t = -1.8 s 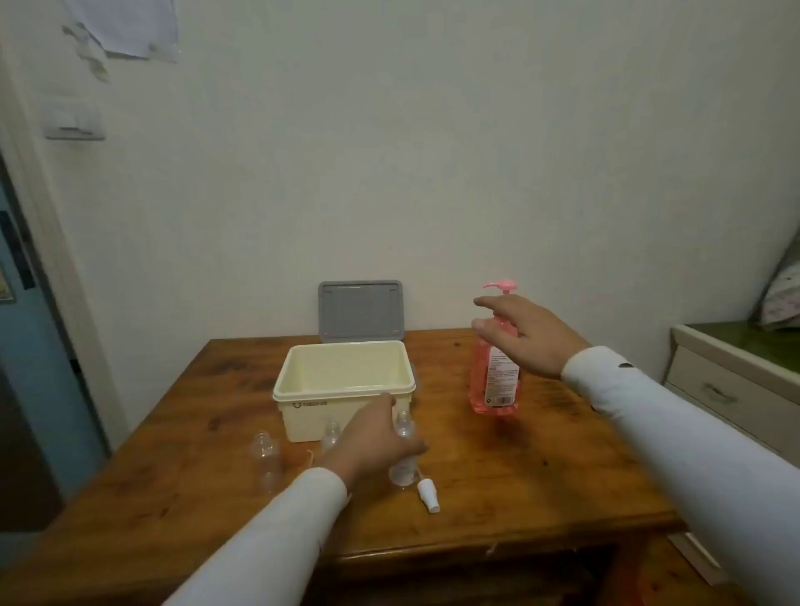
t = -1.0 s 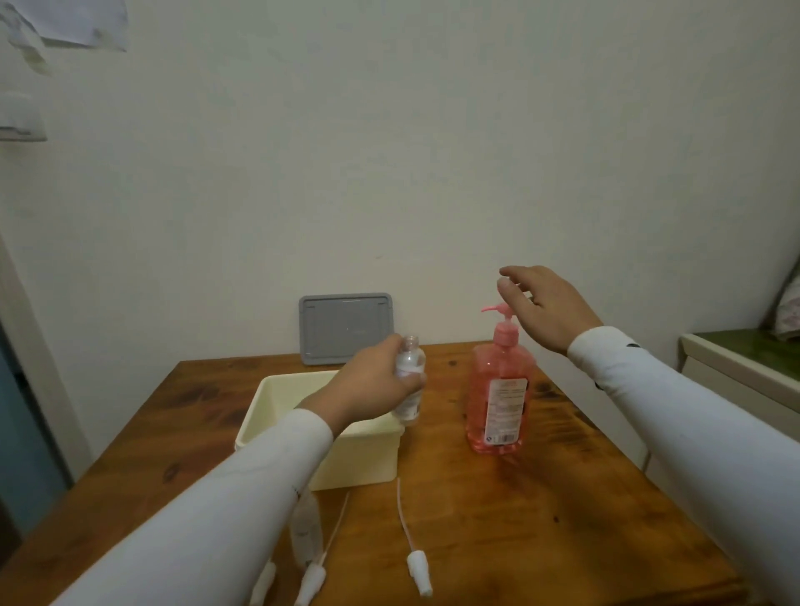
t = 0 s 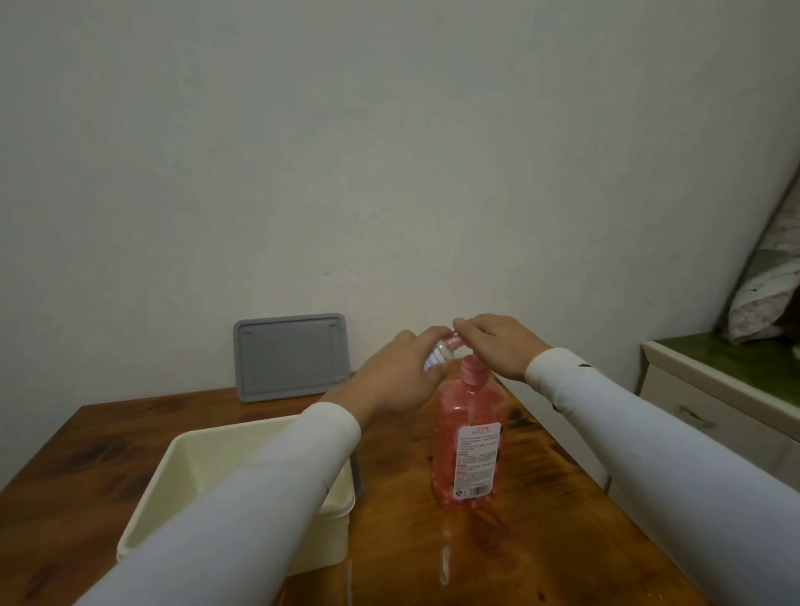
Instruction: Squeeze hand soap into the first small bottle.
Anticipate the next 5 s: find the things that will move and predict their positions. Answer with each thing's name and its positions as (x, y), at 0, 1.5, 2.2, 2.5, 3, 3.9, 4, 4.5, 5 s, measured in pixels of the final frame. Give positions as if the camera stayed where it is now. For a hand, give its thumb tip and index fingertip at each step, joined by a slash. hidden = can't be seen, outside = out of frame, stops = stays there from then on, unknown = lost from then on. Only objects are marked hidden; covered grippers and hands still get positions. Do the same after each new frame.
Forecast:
right hand: (456, 316)/(454, 340) (462, 331)/(462, 359) (462, 321)/(457, 346) (463, 336)/(464, 361) stops

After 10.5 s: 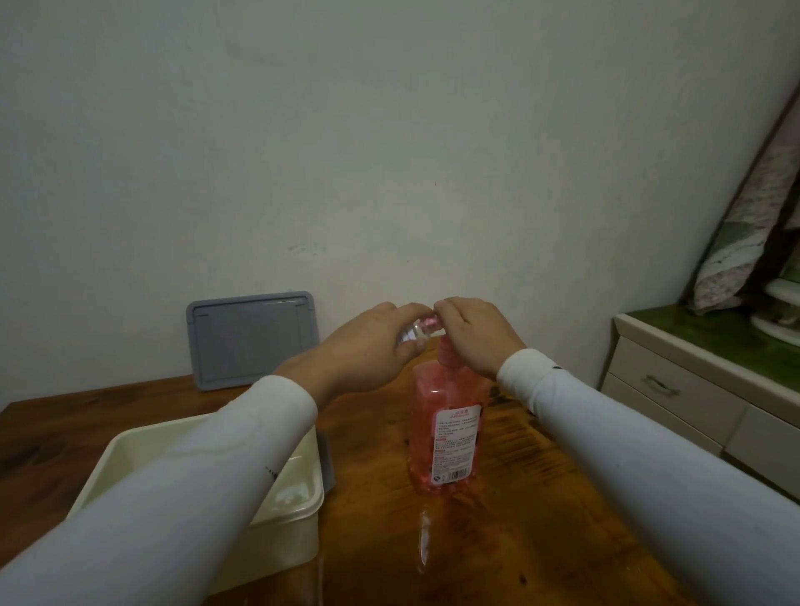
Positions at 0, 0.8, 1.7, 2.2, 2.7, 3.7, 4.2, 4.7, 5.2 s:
right hand: (441, 303)/(437, 329) (443, 301)/(438, 327) (441, 311)/(441, 339) stops

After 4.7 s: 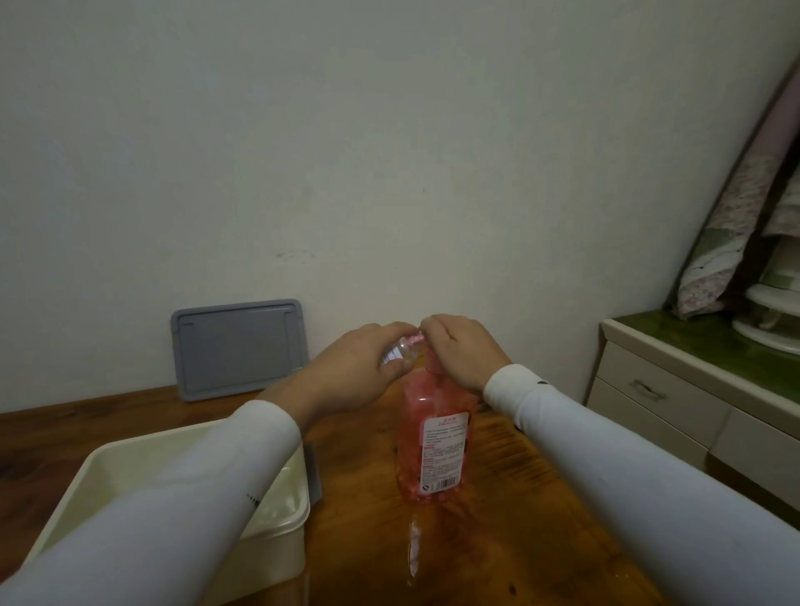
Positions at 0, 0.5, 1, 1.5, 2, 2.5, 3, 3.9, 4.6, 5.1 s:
right hand: (429, 322)/(432, 349) (430, 321)/(431, 349) (430, 325)/(431, 350) (431, 326)/(430, 350) (431, 326)/(430, 349) (431, 326)/(433, 352) (431, 321)/(432, 349) (430, 306)/(426, 332) (431, 322)/(432, 351) (431, 319)/(430, 346)

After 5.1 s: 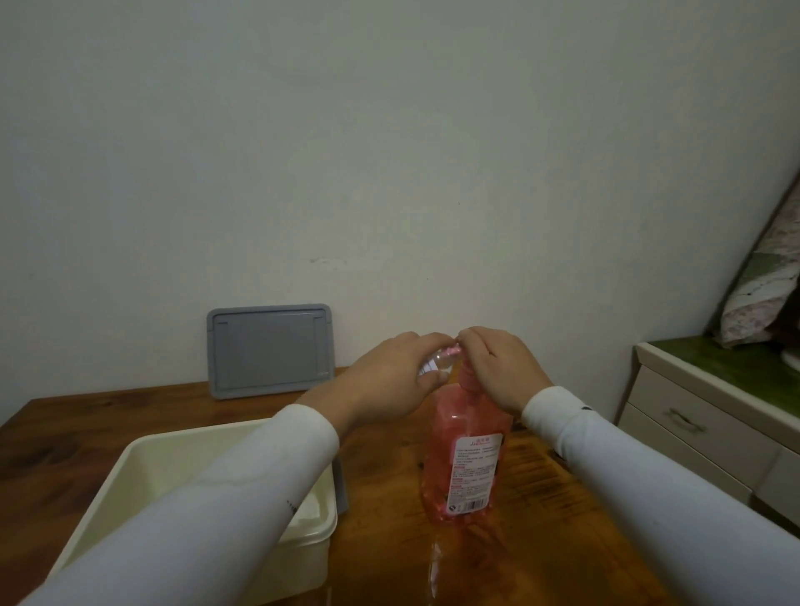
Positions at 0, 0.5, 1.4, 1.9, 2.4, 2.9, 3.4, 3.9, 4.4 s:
small clear plastic bottle: (415, 376) (415, 374) (412, 363) (413, 363) (413, 365) (413, 365) (413, 367) (411, 380) (385, 366)
left hand: (452, 366)/(457, 329) (450, 362)/(456, 326) (452, 356)/(457, 320) (452, 356)/(457, 320) (451, 357)/(459, 320) (450, 359)/(458, 322) (451, 359)/(455, 325) (445, 367)/(444, 333) (411, 347)/(405, 315)
right hand: (465, 334)/(464, 362) (466, 331)/(464, 359) (460, 318)/(450, 342) (462, 320)/(446, 337) (462, 322)/(445, 339) (461, 323)/(447, 339) (463, 322)/(448, 338) (456, 304)/(458, 328) (444, 291)/(451, 318)

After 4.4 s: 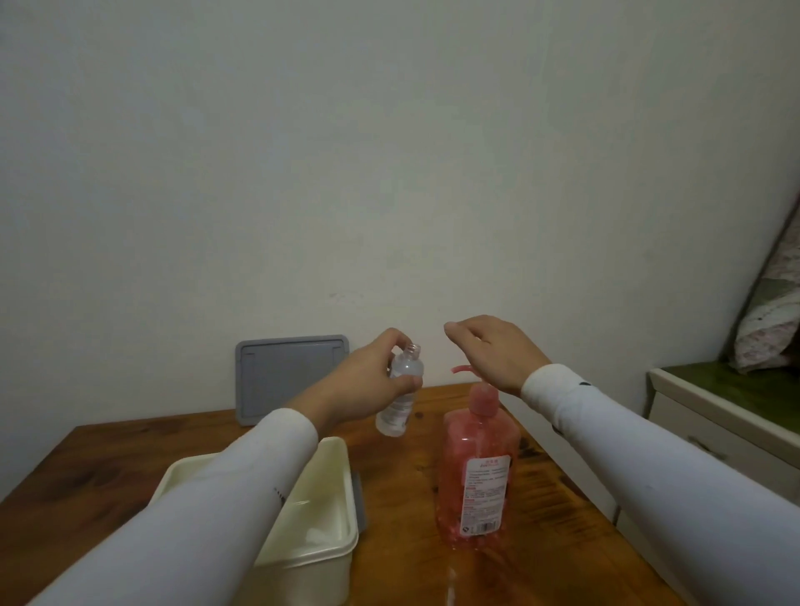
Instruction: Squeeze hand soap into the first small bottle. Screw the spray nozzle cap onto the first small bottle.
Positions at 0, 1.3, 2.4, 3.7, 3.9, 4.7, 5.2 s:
small clear plastic bottle: (399, 392) (293, 449) (284, 473) (314, 482) (314, 488) (327, 501) (324, 488)
white spray nozzle cap with tube: hidden outside (423, 458) (352, 426) (354, 435) (366, 429) (351, 415)
left hand: (422, 375)/(416, 346) (318, 424)/(312, 391) (310, 452)/(299, 410) (350, 472)/(344, 426) (352, 480)/(348, 433) (367, 486)/(364, 436) (354, 461)/(351, 430)
right hand: (451, 324)/(458, 348) outside (401, 484)/(401, 455) (347, 433)/(333, 407) (347, 441)/(332, 419) (339, 429)/(360, 435) (347, 423)/(333, 425)

